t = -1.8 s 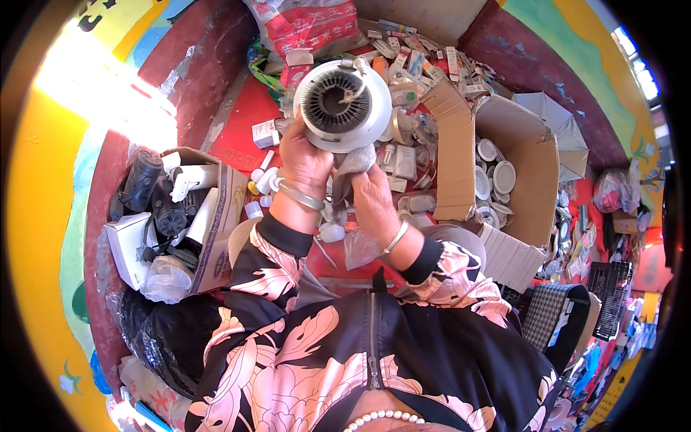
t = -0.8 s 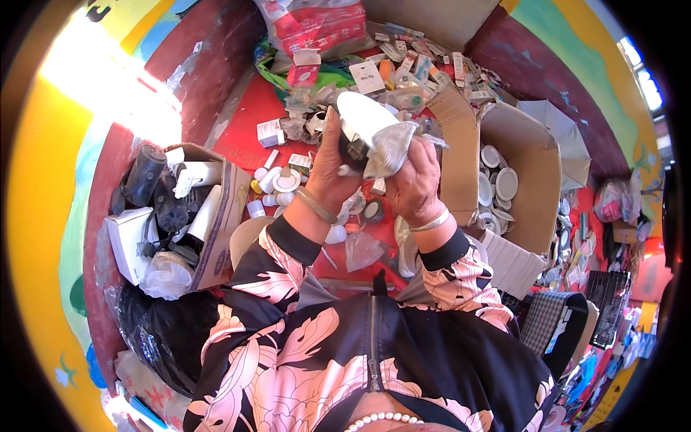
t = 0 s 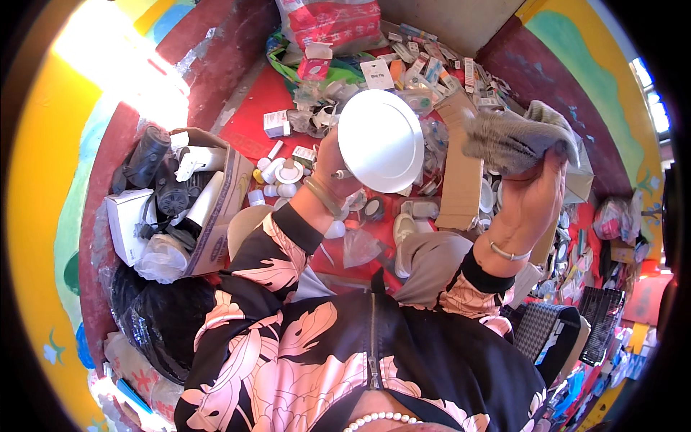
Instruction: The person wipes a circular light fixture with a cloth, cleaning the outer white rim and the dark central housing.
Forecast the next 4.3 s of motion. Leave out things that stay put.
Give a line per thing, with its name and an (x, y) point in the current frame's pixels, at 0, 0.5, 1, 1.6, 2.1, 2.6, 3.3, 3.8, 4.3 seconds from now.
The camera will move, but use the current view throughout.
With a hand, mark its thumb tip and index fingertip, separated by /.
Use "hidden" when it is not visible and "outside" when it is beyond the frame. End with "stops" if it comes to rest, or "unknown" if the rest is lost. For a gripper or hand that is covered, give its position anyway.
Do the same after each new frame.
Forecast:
round white light fixture with black finned housing: (378, 140) (361, 135) (392, 132) (372, 131) (356, 130) (363, 157) (362, 116) (354, 103) (377, 129)
grey wiping cloth: (518, 138) (400, 142) (371, 124) (372, 128) (434, 136) (377, 114) (389, 141) (391, 130) (419, 149)
left hand: (348, 112)/(380, 104) (348, 114)/(380, 108) (355, 126)/(380, 120) (346, 133)/(363, 119) (317, 107)/(354, 97) (355, 121)/(372, 112) (352, 108)/(349, 104) (354, 101)/(327, 89) (394, 159)/(396, 124)
right hand: (559, 145)/(550, 123) (417, 131)/(428, 112) (367, 158)/(372, 112) (353, 172)/(350, 131) (456, 117)/(458, 104) (359, 149)/(372, 101) (387, 137)/(390, 119) (397, 138)/(401, 120) (412, 138)/(410, 122)

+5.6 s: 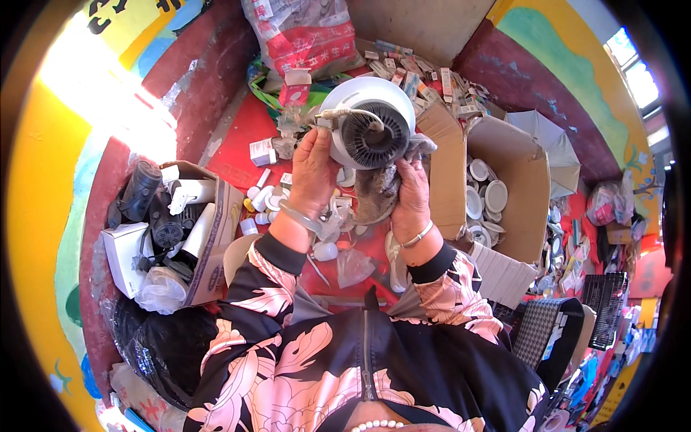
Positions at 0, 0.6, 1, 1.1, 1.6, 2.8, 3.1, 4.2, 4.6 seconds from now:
round white light fixture with black finned housing: (368, 122) (366, 165) (363, 212) (364, 210) (360, 175) (362, 186) (362, 200) (352, 133) (380, 137)
grey wiping cloth: (382, 186) (417, 155) (374, 160) (377, 161) (403, 164) (400, 153) (385, 161) (372, 167) (391, 184)
left hand: (322, 130)/(338, 121) (335, 145)/(336, 156) (363, 181)/(358, 182) (366, 182)/(361, 183) (332, 143)/(340, 153) (343, 148)/(345, 159) (350, 155)/(351, 165) (324, 145)/(333, 137) (364, 162)/(366, 150)
right hand: (398, 156)/(399, 140) (408, 167)/(401, 147) (386, 186)/(374, 168) (386, 184)/(374, 168) (400, 154)/(390, 142) (401, 172)/(393, 135) (389, 177)/(380, 145) (386, 149)/(380, 138) (414, 143)/(399, 135)

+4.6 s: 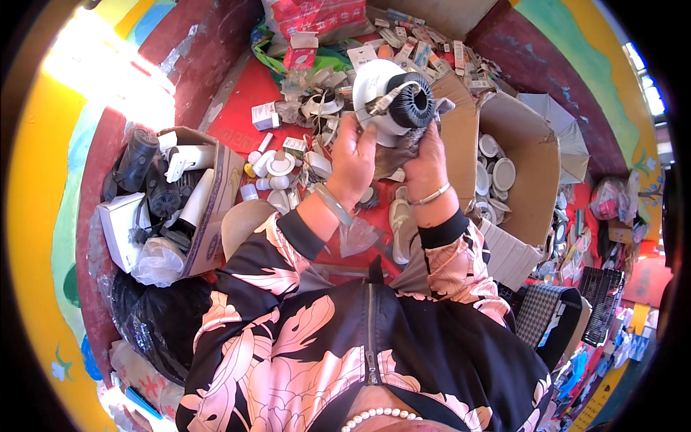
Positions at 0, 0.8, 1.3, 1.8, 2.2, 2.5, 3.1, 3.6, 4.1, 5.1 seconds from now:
round white light fixture with black finned housing: (393, 100) (369, 121) (364, 110) (352, 120) (373, 127) (372, 126) (368, 116) (371, 112) (379, 123) (357, 128)
grey wiping cloth: (402, 151) (406, 130) (396, 138) (376, 105) (411, 105) (437, 113) (425, 109) (398, 111) (453, 133) (384, 109)
left hand: (377, 125)/(379, 112) (330, 104)/(353, 100) (322, 100)/(344, 91) (331, 101)/(357, 91) (343, 106)/(367, 103) (335, 104)/(357, 99) (328, 97)/(350, 98) (359, 112)/(367, 110) (352, 101)/(365, 104) (343, 102)/(357, 108)
right hand: (429, 110)/(413, 101) (406, 108)/(400, 101) (402, 122)/(399, 111) (385, 128)/(392, 91) (427, 109)/(426, 96) (459, 106)/(452, 93) (441, 109)/(431, 95) (404, 120)/(406, 100) (500, 113)/(485, 106) (384, 129)/(387, 115)

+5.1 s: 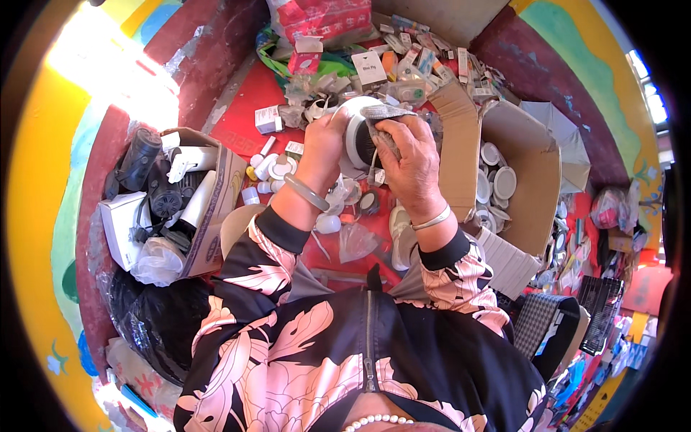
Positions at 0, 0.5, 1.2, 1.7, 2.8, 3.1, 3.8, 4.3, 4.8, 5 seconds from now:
round white light fixture with black finned housing: (358, 135) (368, 138) (363, 135) (362, 121) (363, 116) (375, 121) (388, 136) stops
grey wiping cloth: (385, 117) (432, 121) (460, 134) (448, 143) (403, 142) (445, 147) (427, 153) (416, 149) (437, 158) (440, 159)
left hand: (344, 108)/(358, 115) (344, 110)/(359, 119) (333, 107)/(350, 109) (327, 99)/(351, 90) (321, 98)/(343, 95) (338, 102)/(355, 106) (372, 127)/(374, 121) (383, 143)/(381, 128) (367, 124)/(373, 124) (368, 125)/(372, 125)
right hand: (385, 137)/(388, 123) (443, 118)/(446, 111) (479, 112)/(478, 110) (472, 116)/(462, 105) (412, 140)/(410, 126) (453, 132)/(450, 117) (427, 137)/(426, 125) (415, 147)/(414, 140) (439, 134)/(440, 127) (444, 139)/(439, 131)

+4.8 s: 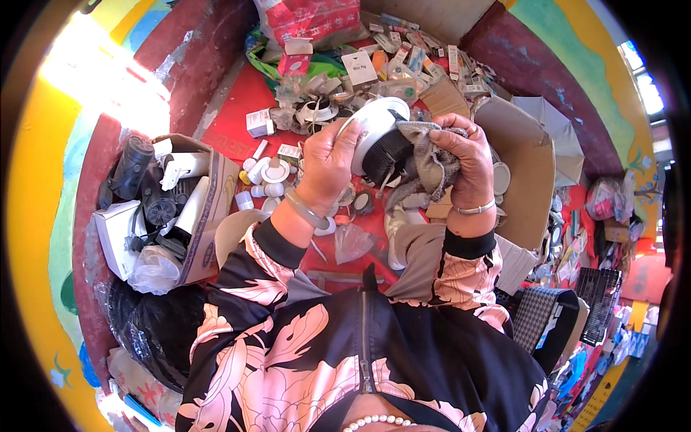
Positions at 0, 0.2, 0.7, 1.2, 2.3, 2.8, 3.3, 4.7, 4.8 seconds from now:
round white light fixture with black finned housing: (380, 140) (379, 141) (359, 124) (377, 135) (369, 143) (358, 122) (361, 129) (359, 105) (372, 103)
grey wiping cloth: (431, 158) (433, 159) (436, 141) (397, 145) (393, 158) (428, 146) (443, 149) (391, 177) (400, 176)
left hand: (359, 126)/(365, 126) (361, 127)/(365, 126) (321, 104)/(339, 110) (366, 139)/(366, 123) (355, 127)/(358, 126) (323, 111)/(333, 116) (317, 101)/(342, 98) (304, 92)/(337, 79) (304, 91)/(346, 81)
right hand: (432, 134)/(433, 126) (437, 139)/(431, 130) (447, 131)/(439, 121) (407, 146)/(400, 136) (406, 153)/(396, 143) (434, 142)/(427, 136) (449, 135)/(447, 119) (403, 124)/(394, 123) (414, 124)/(405, 119)

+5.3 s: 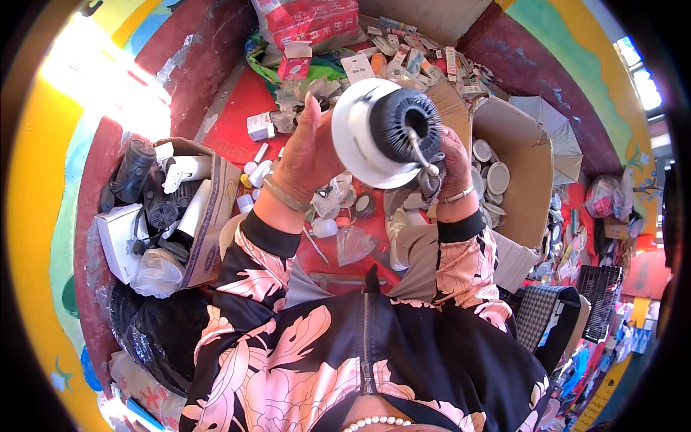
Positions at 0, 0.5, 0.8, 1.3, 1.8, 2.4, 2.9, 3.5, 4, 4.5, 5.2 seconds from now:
round white light fixture with black finned housing: (385, 132) (355, 119) (352, 120) (353, 119) (354, 119) (342, 112) (337, 98) (331, 97) (320, 94) (370, 107) (504, 181)
grey wiping cloth: (416, 192) (452, 140) (402, 116) (409, 130) (371, 122) (380, 145) (354, 124) (345, 118) (379, 168) (394, 184) (501, 204)
left hand: (312, 92)/(373, 99) (317, 99)/(346, 92) (327, 106)/(355, 97) (323, 105)/(354, 98) (330, 112)/(358, 107) (323, 107)/(346, 96) (325, 115)/(326, 93) (296, 103)/(333, 91) (271, 97)/(300, 73) (323, 106)/(349, 93) (349, 122)/(362, 126)
right hand: (428, 134)/(417, 126) (481, 109)/(472, 101) (409, 123)/(414, 90) (426, 121)/(415, 107) (379, 147)/(367, 132) (398, 131)/(403, 110) (356, 149)/(357, 123) (348, 148)/(338, 130) (387, 129)/(375, 129) (403, 127)/(387, 128) (505, 185)/(506, 189)

